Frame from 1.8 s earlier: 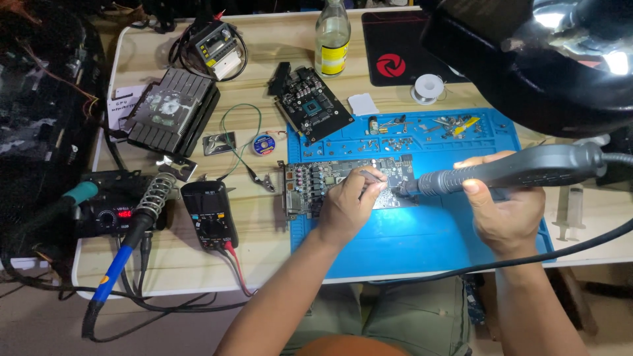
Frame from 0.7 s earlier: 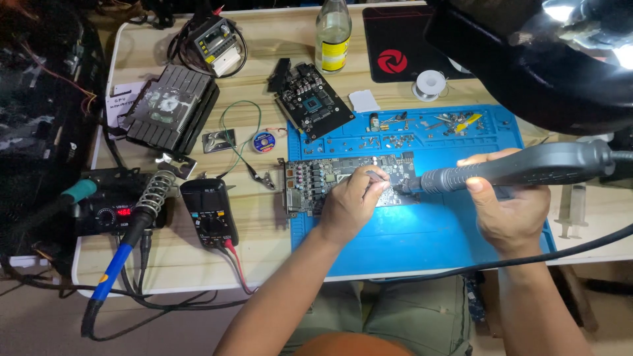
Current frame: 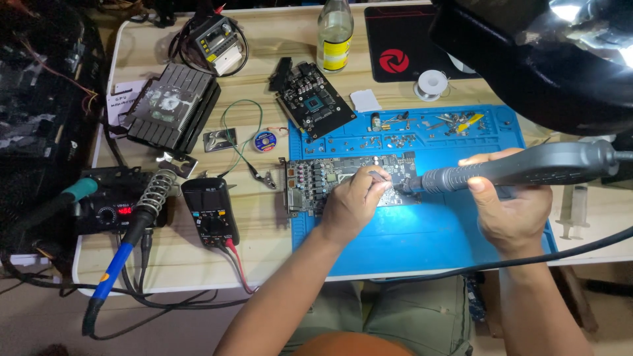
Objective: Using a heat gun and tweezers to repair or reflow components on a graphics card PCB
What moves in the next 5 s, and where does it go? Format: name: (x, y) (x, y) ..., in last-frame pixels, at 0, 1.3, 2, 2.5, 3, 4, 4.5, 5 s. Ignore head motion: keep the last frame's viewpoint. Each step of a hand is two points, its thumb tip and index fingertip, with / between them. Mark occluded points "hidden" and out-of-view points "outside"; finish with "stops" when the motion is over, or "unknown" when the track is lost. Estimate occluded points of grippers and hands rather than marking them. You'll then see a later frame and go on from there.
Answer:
metal tweezers: (383, 181) (377, 176) (372, 171) (373, 173) (370, 171) (366, 169) stops
left hand: (387, 185)/(384, 176) (379, 180)/(375, 178) (375, 176)/(371, 173) (378, 179)/(373, 176) (372, 176)/(372, 171) (372, 173)/(368, 170) (370, 173)/(367, 165) (371, 173)/(366, 164)

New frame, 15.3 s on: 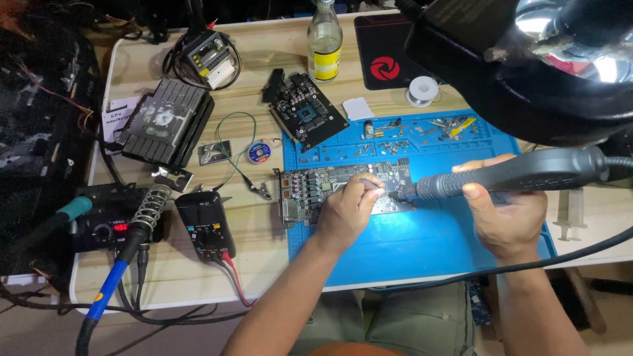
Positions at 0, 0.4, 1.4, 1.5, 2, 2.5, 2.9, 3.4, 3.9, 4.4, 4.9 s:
metal tweezers: (374, 186) (370, 184) (359, 181) (359, 182) (361, 182) (364, 184) (366, 186) (368, 188) stops
left hand: (378, 192)/(372, 189) (373, 188)/(369, 187) (365, 182)/(359, 182) (365, 182)/(360, 179) (368, 184)/(362, 178) (370, 185)/(364, 176) (373, 187)/(368, 177) (374, 189)/(369, 185) (374, 190)/(371, 185) stops
right hand: (466, 182)/(468, 172) (465, 183)/(468, 171) (465, 187)/(482, 169) (464, 187)/(482, 169) (462, 186)/(478, 170) (460, 186)/(475, 170) (459, 187)/(477, 169) (460, 188)/(464, 176) stops

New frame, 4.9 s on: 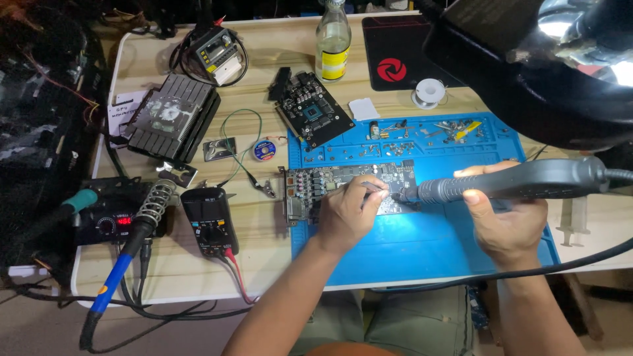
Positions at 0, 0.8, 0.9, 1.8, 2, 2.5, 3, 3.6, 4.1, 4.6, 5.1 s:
metal tweezers: (377, 189) (379, 190) (380, 190) (381, 191) (381, 191) (382, 190) (381, 189) (379, 188) (377, 187) (371, 183) (353, 174)
left hand: (383, 191)/(378, 189) (385, 193)/(381, 186) (386, 192)/(382, 186) (387, 192)/(383, 185) (386, 193)/(383, 186) (387, 192)/(384, 185) (387, 191)/(382, 186) (384, 190)/(380, 186) (383, 190)/(378, 187) (377, 186)/(371, 184) (360, 180)/(355, 169)
right hand: (466, 189)/(474, 177) (471, 191)/(478, 176) (470, 191)/(477, 175) (470, 190)/(479, 176) (470, 191)/(481, 175) (470, 190)/(476, 178) (471, 189)/(477, 176) (472, 190)/(482, 175) (473, 190)/(475, 177) (472, 189)/(476, 176) (473, 189)/(491, 173)

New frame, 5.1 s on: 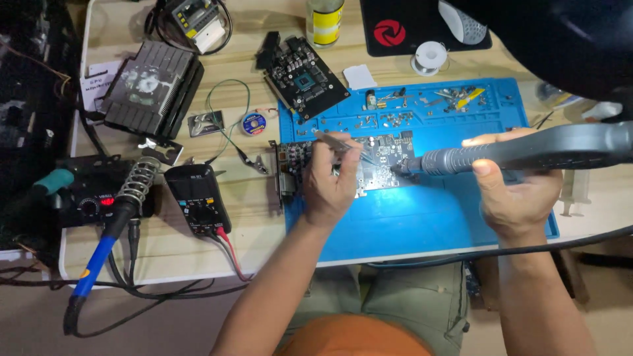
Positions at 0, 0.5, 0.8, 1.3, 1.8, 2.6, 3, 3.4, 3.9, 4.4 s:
grey heat gun: (524, 152) (518, 155) (516, 157) (512, 157) (513, 156) (509, 158) (513, 158) stops
metal tweezers: (347, 146) (351, 149) (352, 149) (352, 150) (352, 150) (356, 153) (357, 152) (362, 156) stops
left hand: (355, 152)/(350, 141) (358, 153)/(351, 140) (360, 154)/(351, 141) (360, 155)/(352, 143) (359, 155)/(353, 144) (363, 157)/(357, 146) (367, 160)/(360, 147) (370, 162)/(365, 151) stops
right hand: (476, 158)/(495, 141) (470, 161)/(491, 141) (466, 165)/(488, 143) (461, 164)/(484, 145) (463, 163)/(486, 144) (459, 165)/(483, 144) (465, 167)/(486, 145) stops

